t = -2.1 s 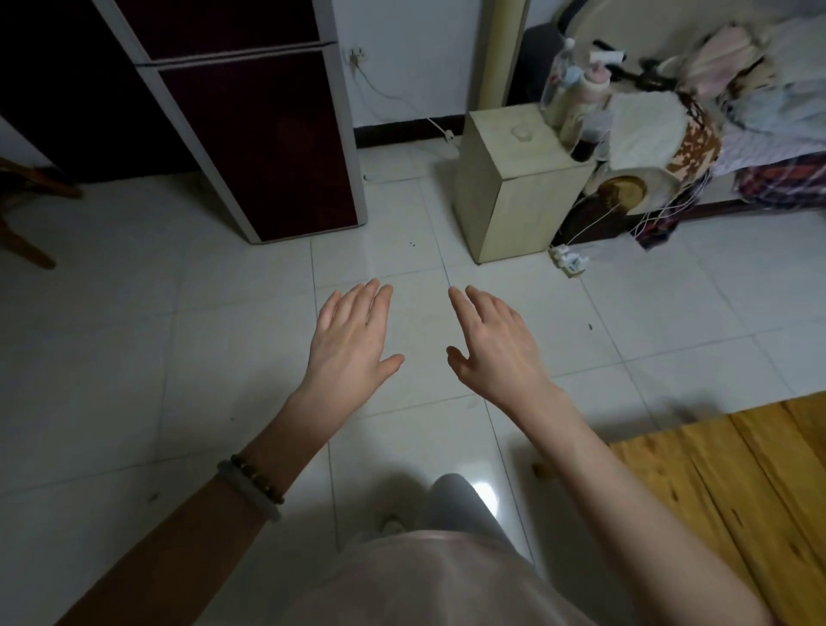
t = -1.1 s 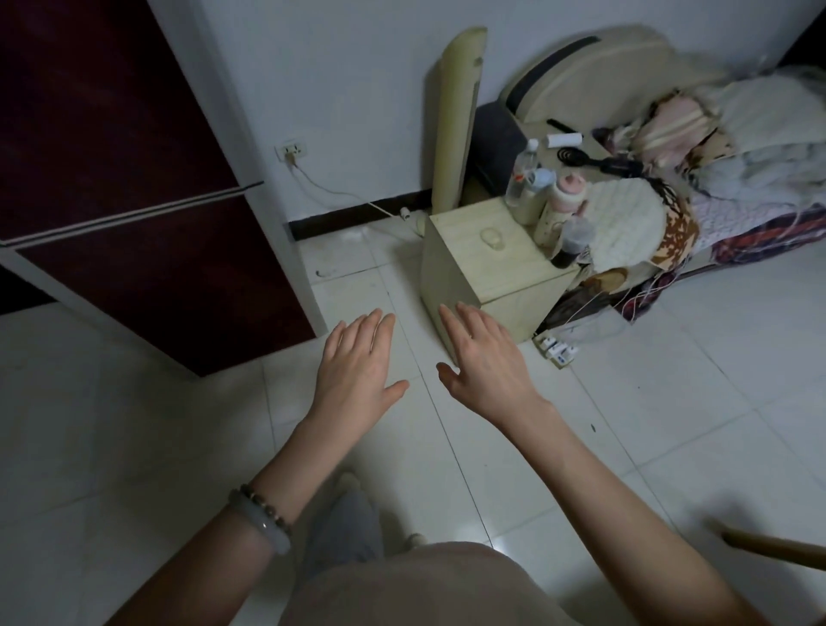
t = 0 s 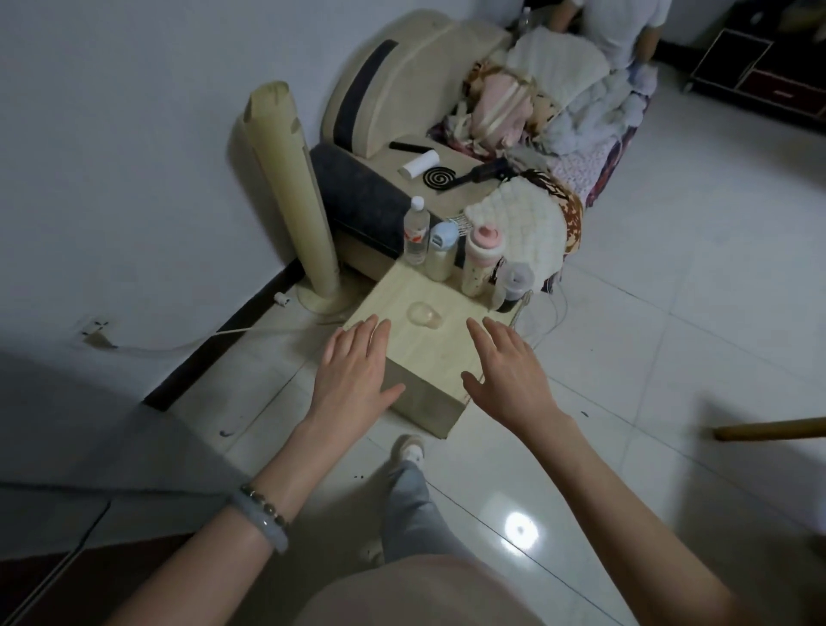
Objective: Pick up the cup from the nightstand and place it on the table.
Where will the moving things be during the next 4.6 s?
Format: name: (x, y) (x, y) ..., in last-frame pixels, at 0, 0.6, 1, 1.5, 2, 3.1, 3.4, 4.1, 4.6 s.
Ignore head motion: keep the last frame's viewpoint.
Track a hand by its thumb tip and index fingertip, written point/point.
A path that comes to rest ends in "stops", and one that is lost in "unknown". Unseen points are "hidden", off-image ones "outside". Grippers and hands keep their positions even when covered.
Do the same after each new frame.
clear plastic cup: (423, 315) (423, 315) (423, 315) (423, 315) (435, 319) (486, 247) (549, 302) outside outside
left hand: (405, 385)/(383, 318) (419, 267)/(409, 217) (417, 262)/(413, 221) (413, 300)/(412, 269) (433, 325)/(429, 304) (474, 258)/(484, 230) (533, 316)/(553, 284) outside outside
right hand: (467, 373)/(473, 318) (470, 276)/(480, 236) (468, 275)/(478, 243) (446, 311)/(457, 286) (435, 322)/(445, 307) (477, 252)/(501, 233) (537, 312)/(575, 294) outside outside

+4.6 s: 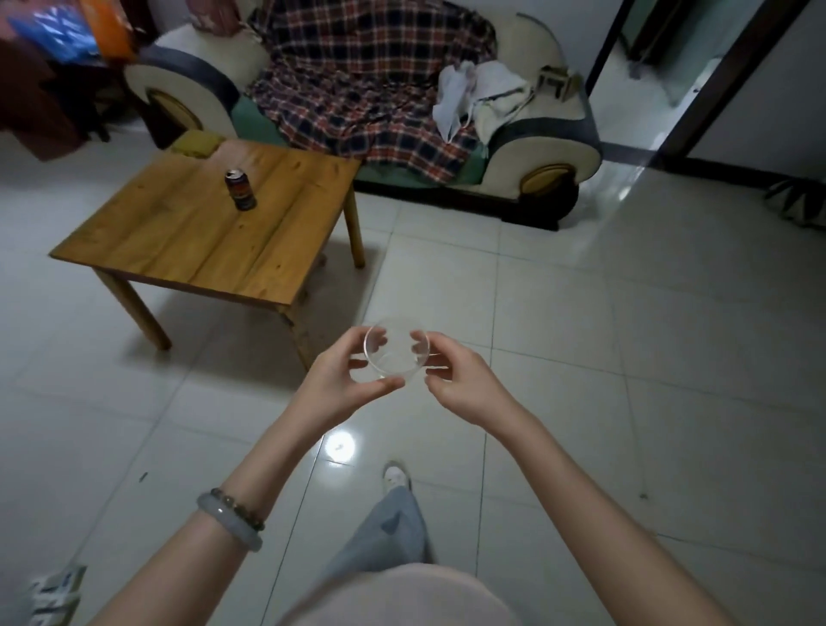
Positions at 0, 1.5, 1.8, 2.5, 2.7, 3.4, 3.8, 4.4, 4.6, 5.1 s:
clear plastic cup: (396, 347) (379, 85) (339, 81) (257, 72) (251, 93) (259, 156) (264, 165) stops
left hand: (403, 381)/(391, 334) (397, 87)/(374, 70) (357, 87)/(334, 68) (272, 80)/(248, 68) (266, 95)/(242, 87) (271, 158)/(251, 160) (274, 164)/(255, 161) (277, 169)/(251, 171) (269, 155)/(245, 155) (250, 187)/(227, 193)
right hand: (434, 377)/(408, 337) (401, 99)/(379, 87) (362, 91)/(342, 85) (275, 72)/(257, 70) (268, 91)/(252, 93) (273, 150)/(258, 152) (279, 159)/(265, 169) (276, 149)/(259, 148) (261, 131)/(242, 130) (261, 178)/(238, 173)

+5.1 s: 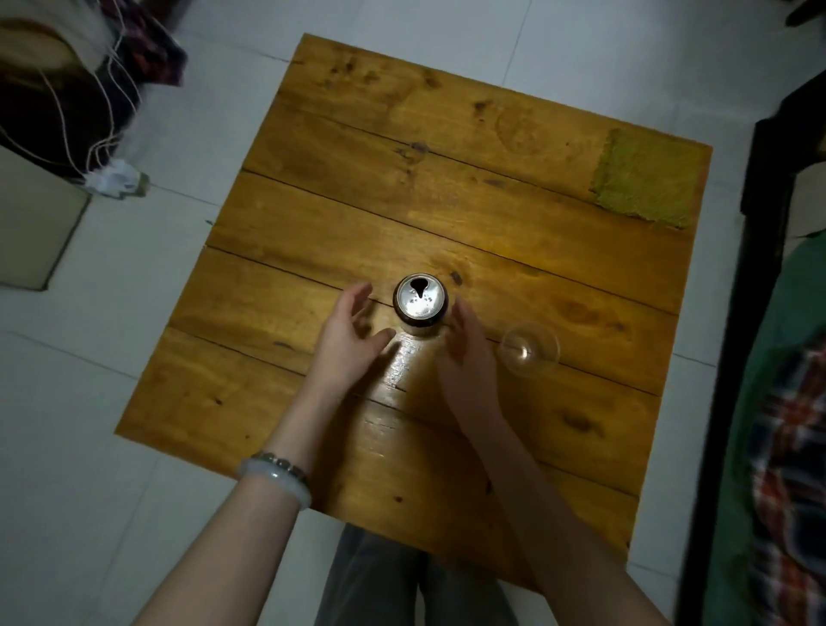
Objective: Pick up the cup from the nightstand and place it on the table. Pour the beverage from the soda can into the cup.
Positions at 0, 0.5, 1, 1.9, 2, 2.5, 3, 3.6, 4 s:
blue soda can: (421, 303) (422, 297) (416, 282) (647, 334) (661, 354) (624, 390) (591, 376) (586, 364) (586, 359)
left hand: (394, 335)/(373, 285) (390, 348)/(396, 288) (378, 334)/(386, 266) (563, 397)/(592, 324) (581, 418)/(610, 350) (601, 466)/(600, 398) (561, 413)/(574, 386) (523, 385)/(562, 377) (526, 383)/(564, 375)
right hand: (441, 357)/(451, 301) (406, 334)/(435, 288) (392, 311)/(422, 266) (591, 375)/(671, 296) (608, 394)/(678, 317) (592, 424)/(618, 359) (566, 410)/(579, 355) (565, 395)/(578, 348) (567, 392)/(579, 348)

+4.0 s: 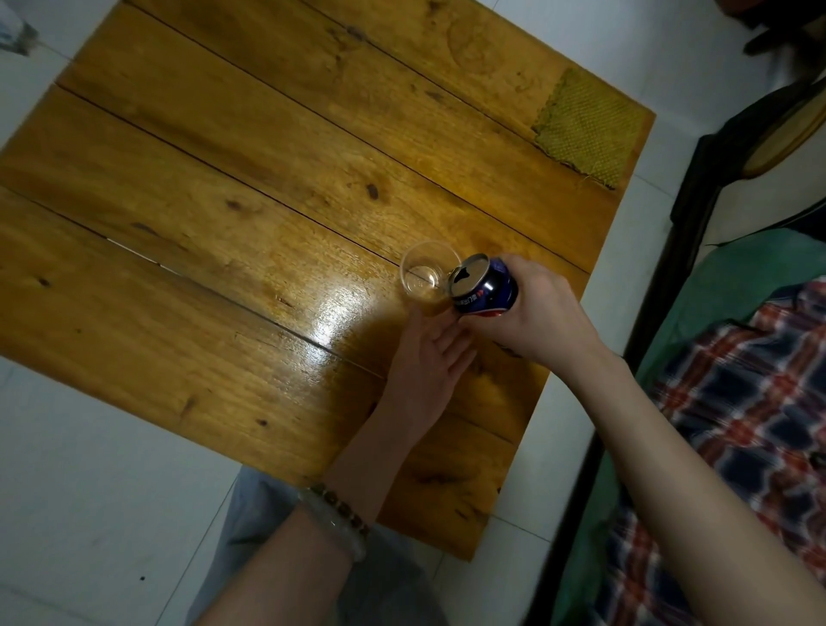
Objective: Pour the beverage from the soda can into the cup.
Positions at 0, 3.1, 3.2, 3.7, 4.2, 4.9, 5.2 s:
left hand: (419, 304)/(464, 306) (438, 309)/(463, 311) (440, 306)/(463, 314) unknown

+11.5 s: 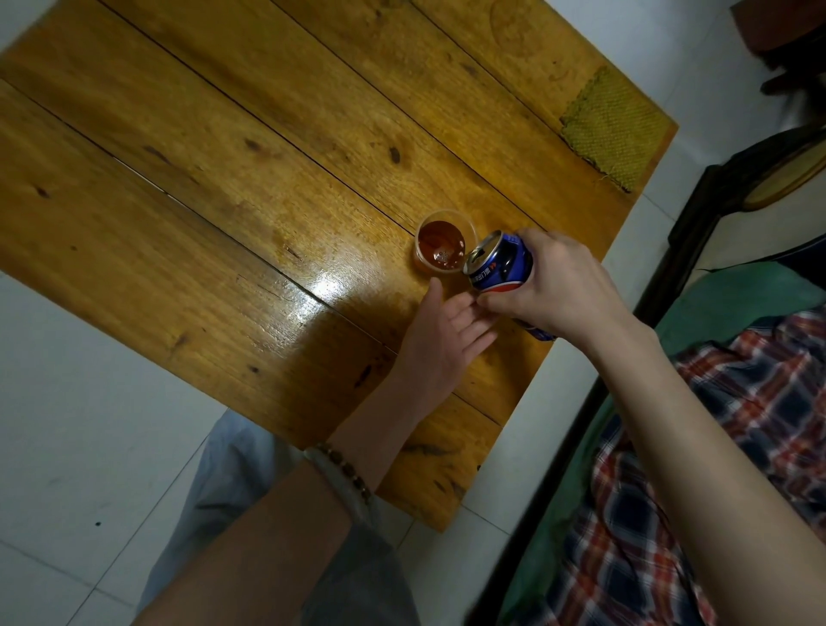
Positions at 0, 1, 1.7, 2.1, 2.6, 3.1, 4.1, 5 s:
blue soda can: (503, 267) (501, 263) (503, 258) (481, 226) (371, 129) (362, 170) stops
left hand: (443, 284)/(490, 291) (442, 280)/(489, 287) (439, 272)/(475, 286) (395, 225)/(452, 240) (263, 106)/(333, 113) (288, 138)/(339, 155) (225, 122)/(312, 149) (345, 211)/(311, 189)
right hand: (473, 292)/(504, 245) (470, 289)/(502, 241) (472, 283)/(500, 236) (438, 248)/(477, 196) (318, 156)/(382, 98) (329, 181)/(371, 151) (388, 249)/(435, 190) (471, 286)/(485, 241)

